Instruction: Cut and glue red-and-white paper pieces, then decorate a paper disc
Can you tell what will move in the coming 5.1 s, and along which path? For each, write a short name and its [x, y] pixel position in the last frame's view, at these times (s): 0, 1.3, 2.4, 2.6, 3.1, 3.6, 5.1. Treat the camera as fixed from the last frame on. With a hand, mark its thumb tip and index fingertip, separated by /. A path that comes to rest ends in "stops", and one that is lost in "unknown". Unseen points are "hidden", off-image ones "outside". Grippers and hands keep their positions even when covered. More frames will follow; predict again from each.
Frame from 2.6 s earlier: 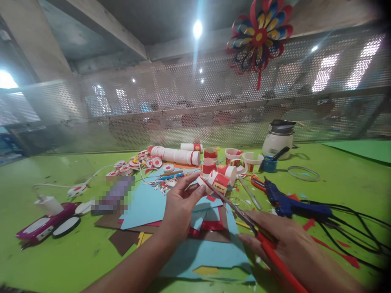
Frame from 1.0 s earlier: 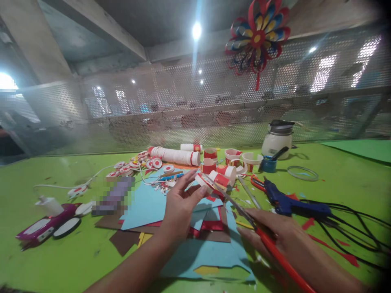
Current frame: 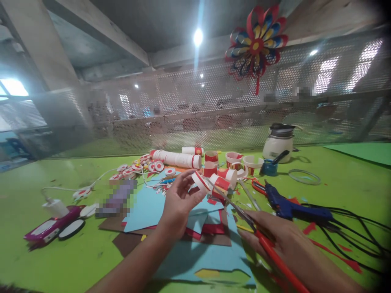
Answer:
red-handled scissors: [257, 231] [272, 214] [260, 224] [260, 220] [268, 221] [266, 221] [236, 223]
round white paper cup base: [199, 181] [219, 200] [197, 181] [194, 180] [195, 183] [192, 180] [211, 211]
thin red-and-white paper ring: [213, 188] [206, 184] hidden hidden hidden hidden [178, 187]
left hand: [206, 190]/[196, 173] [222, 215]/[217, 177] [200, 188]/[203, 178] [190, 175]/[201, 177] [206, 188]/[199, 171] [203, 185]/[195, 170] [223, 224]/[215, 203]
right hand: [242, 231]/[238, 220] [254, 212]/[247, 211] [240, 223]/[247, 234] [243, 220]/[239, 226] [253, 218]/[243, 217] [248, 224]/[244, 207] [236, 216]/[231, 215]

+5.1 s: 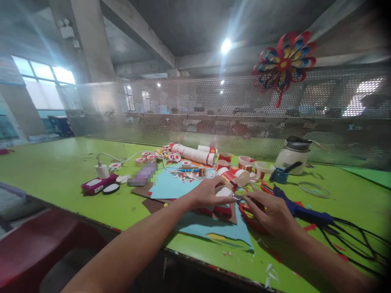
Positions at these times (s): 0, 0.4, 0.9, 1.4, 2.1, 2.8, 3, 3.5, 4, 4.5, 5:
round white paper cup base: [224, 193] [224, 195] [224, 196] [224, 195] [224, 194] [219, 183] [212, 176] [212, 181] [223, 198] [224, 200] [213, 190]
left hand: [234, 202]/[227, 189] [235, 201]/[227, 192] [234, 201]/[227, 193] [235, 201]/[228, 191] [235, 201]/[228, 190] [226, 178]/[222, 187] [212, 165]/[216, 178] [226, 185]/[219, 188] [233, 207]/[222, 199] [235, 209]/[222, 201] [219, 194]/[210, 190]
right hand: [245, 200]/[240, 201] [244, 201]/[239, 203] [245, 201]/[239, 203] [245, 201]/[239, 204] [244, 200]/[240, 205] [245, 199]/[239, 202] [245, 199]/[241, 202] [248, 195]/[245, 203] [234, 166]/[233, 171] [219, 148]/[218, 151] [246, 203]/[243, 204]

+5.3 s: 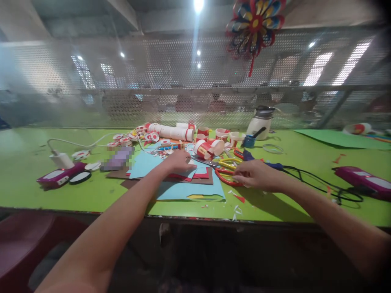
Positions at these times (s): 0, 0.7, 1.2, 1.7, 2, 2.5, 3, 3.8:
left hand: [196, 167]/[188, 163] [199, 159]/[197, 162] [210, 184]/[210, 184] [202, 177]/[204, 180] [200, 179]/[204, 180] [214, 165]/[213, 167] [211, 171]/[210, 174] [191, 159]/[192, 161]
right hand: [233, 177]/[236, 183] [241, 169]/[244, 176] [246, 187]/[247, 190] [232, 185]/[233, 190] [222, 168]/[228, 178] [213, 163]/[210, 167] [219, 169]/[224, 181] [222, 162]/[225, 169]

